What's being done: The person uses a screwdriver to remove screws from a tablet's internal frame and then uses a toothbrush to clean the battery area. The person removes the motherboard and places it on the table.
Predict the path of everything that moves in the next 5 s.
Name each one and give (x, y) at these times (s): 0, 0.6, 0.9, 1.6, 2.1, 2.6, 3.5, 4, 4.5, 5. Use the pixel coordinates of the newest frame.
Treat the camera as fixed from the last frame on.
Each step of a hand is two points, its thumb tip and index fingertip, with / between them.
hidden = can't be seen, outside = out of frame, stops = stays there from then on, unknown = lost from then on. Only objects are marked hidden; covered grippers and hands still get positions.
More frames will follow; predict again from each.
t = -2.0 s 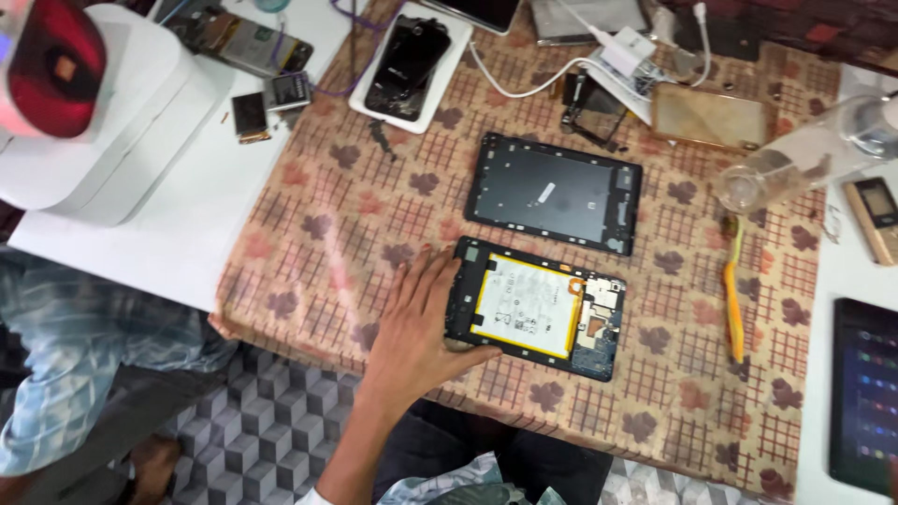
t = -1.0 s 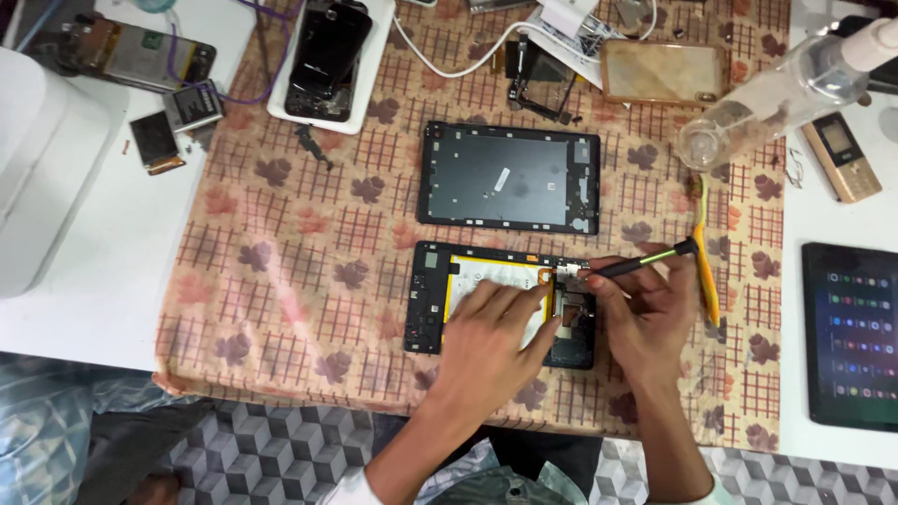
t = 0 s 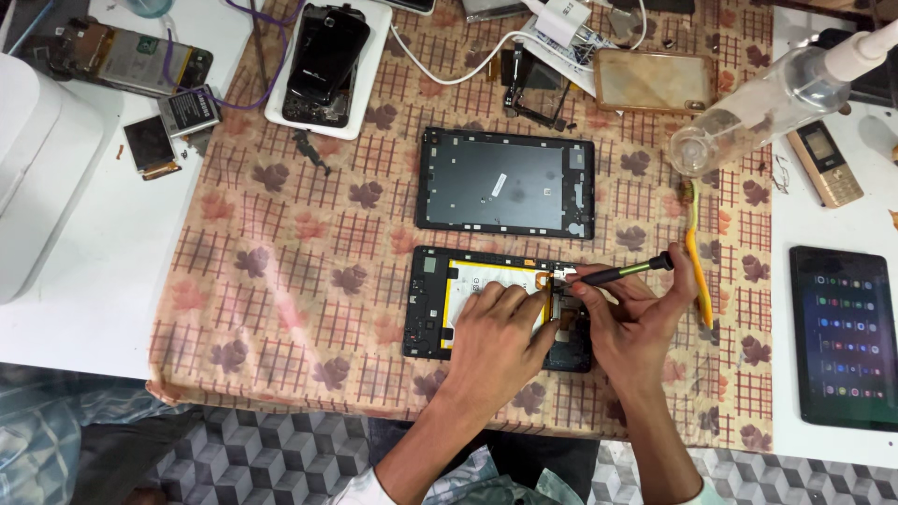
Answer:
black and green precision screwdriver: (619, 272) (616, 271) (613, 271) (596, 265) (603, 261) (598, 263) (662, 283) (681, 284) (672, 285) (663, 282)
left hand: (552, 325)/(541, 299) (552, 323)/(540, 299) (548, 325)/(540, 299) (549, 327)/(539, 296) (549, 327)/(542, 300) (545, 320)/(540, 296) (582, 322)/(570, 304) (493, 238)/(498, 230) (465, 206)/(463, 199) (473, 221)/(471, 216)
right hand: (584, 287)/(662, 247) (584, 285)/(663, 245) (579, 285)/(656, 249) (569, 280)/(627, 234) (571, 281)/(627, 224) (569, 285)/(641, 224) (621, 299)/(707, 245) (641, 285)/(735, 253) (632, 288)/(730, 258) (625, 286)/(722, 257)

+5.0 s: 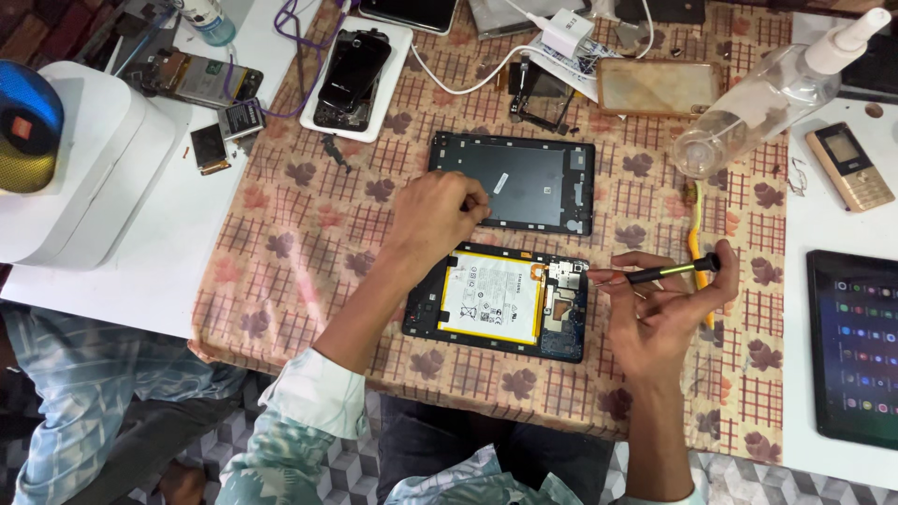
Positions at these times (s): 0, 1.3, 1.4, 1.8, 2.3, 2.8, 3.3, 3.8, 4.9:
black and green precision screwdriver: (659, 272) (691, 316) (693, 312) (657, 253) (666, 251) (644, 241) (636, 242) (612, 247) (608, 233)
left hand: (481, 213)/(481, 209) (571, 315)/(556, 255) (567, 312)/(557, 256) (554, 309)/(553, 258) (556, 313)/(547, 245) (561, 306)/(548, 248) (560, 307)/(545, 250) (559, 306)/(544, 248) (563, 311)/(567, 269)
right hand: (623, 276)/(718, 248) (655, 314)/(743, 301) (655, 313)/(749, 300) (626, 268)/(693, 241) (633, 259)/(702, 237) (612, 253)/(674, 228) (606, 253)/(664, 224) (591, 261)/(642, 220) (590, 253)/(628, 203)

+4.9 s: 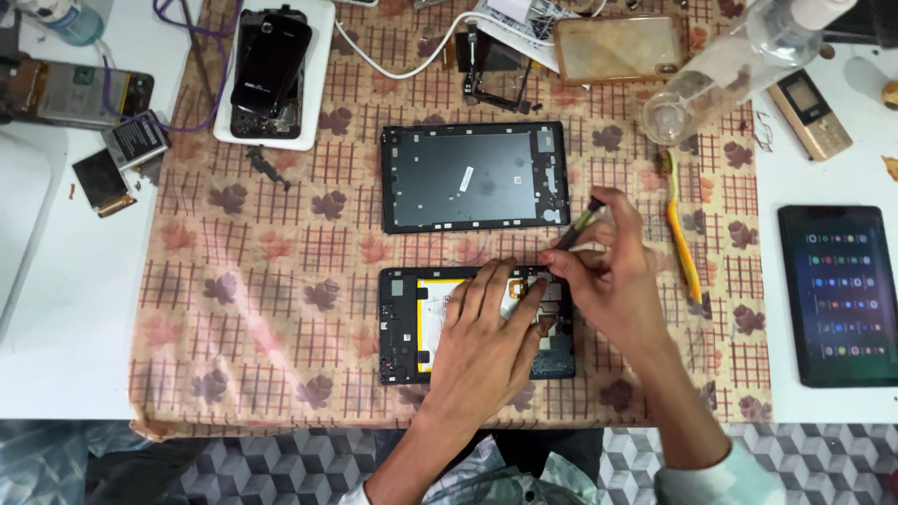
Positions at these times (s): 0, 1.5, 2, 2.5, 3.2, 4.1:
left hand: (538, 328)/(537, 281) (547, 321)/(540, 280) (548, 320)/(540, 281) (548, 320)/(540, 279) (550, 294)/(536, 273) (548, 286)/(538, 264)
right hand: (557, 253)/(592, 197) (550, 266)/(574, 195) (550, 259)/(580, 191) (545, 259)/(569, 193) (549, 266)/(582, 185) (560, 254)/(600, 178)

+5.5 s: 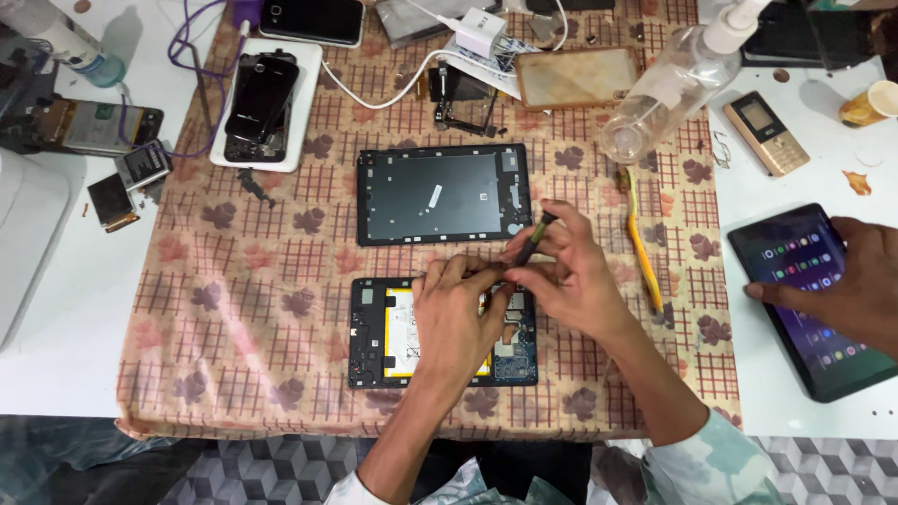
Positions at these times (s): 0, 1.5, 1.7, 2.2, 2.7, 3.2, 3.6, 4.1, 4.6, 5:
black and green precision screwdriver: (532, 241) (556, 227) (544, 234) (541, 233) (544, 236) (540, 242) (531, 247) (521, 241) (546, 226) (596, 203)
left hand: (504, 292)/(500, 275) (485, 281)/(490, 275) (492, 283)/(490, 280) (507, 297)/(503, 273) (508, 297)/(503, 272) (507, 296)/(501, 275) (507, 299)/(494, 281) (502, 288)/(497, 272) (506, 278)/(506, 268) (480, 256)/(464, 251)
right hand: (513, 273)/(540, 204) (534, 256)/(577, 189) (525, 262)/(562, 195) (524, 259)/(560, 194) (527, 260)/(565, 198) (522, 266)/(555, 207) (515, 271)/(543, 212) (508, 272)/(522, 211) (535, 252)/(571, 181) (573, 224)/(640, 160)

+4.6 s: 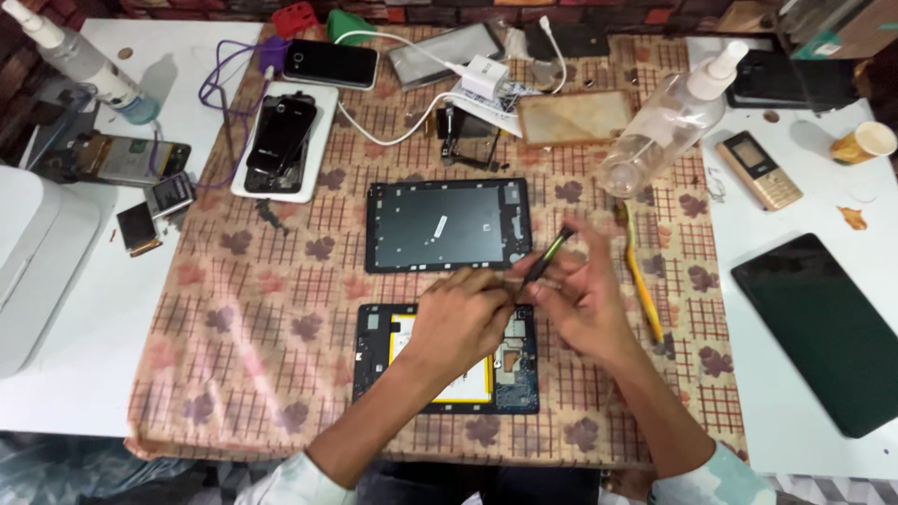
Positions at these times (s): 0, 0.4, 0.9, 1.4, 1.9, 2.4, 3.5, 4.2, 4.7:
black and green precision screwdriver: (544, 258) (591, 237) (557, 251) (528, 272) (508, 286) (508, 280) (505, 280) (505, 285) (504, 276)
left hand: (506, 308)/(507, 299) (482, 287)/(466, 282) (409, 244)/(414, 236) (504, 360)/(476, 299) (501, 357)/(473, 306) (499, 367)/(472, 299) (478, 350)/(475, 296) stops
right hand: (534, 283)/(567, 216) (570, 257)/(632, 198) (540, 273)/(584, 216) (512, 295)/(546, 240) (494, 306)/(516, 255) (495, 306)/(509, 250) (497, 301)/(513, 242) (495, 308)/(500, 246) (500, 300)/(506, 244)

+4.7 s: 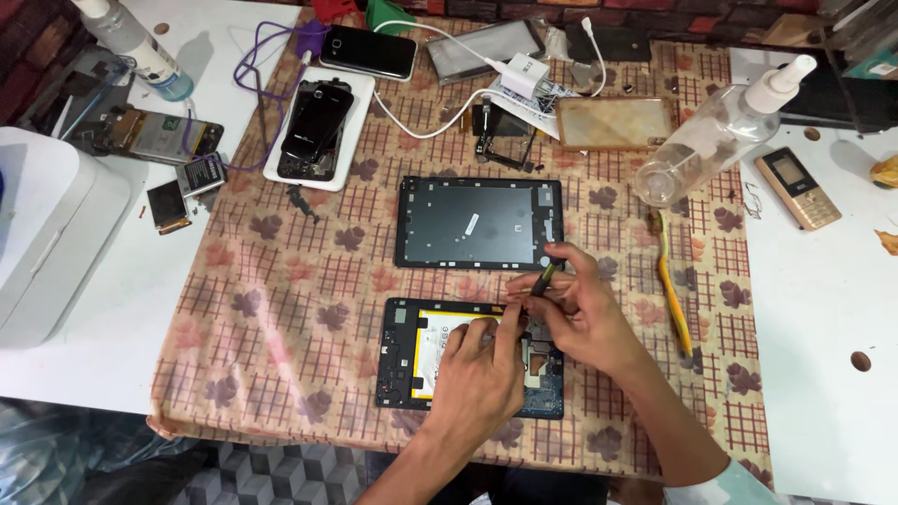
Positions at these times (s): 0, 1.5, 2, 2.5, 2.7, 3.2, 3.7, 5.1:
black and green precision screwdriver: (543, 279) (533, 289) (577, 278) (573, 281) (573, 283) (544, 294) (546, 284) (540, 283)
left hand: (514, 356)/(509, 301) (517, 357)/(511, 302) (524, 355)/(507, 302) (523, 355)/(509, 303) (518, 355)/(508, 303) (515, 357)/(509, 303) (517, 354)/(508, 299) (512, 336)/(478, 269)
right hand: (537, 303)/(548, 246) (554, 300)/(534, 261) (567, 280)/(612, 233) (563, 284)/(597, 251) (560, 287)/(598, 254) (535, 312)/(551, 263) (540, 304)/(556, 249) (531, 310)/(552, 243)

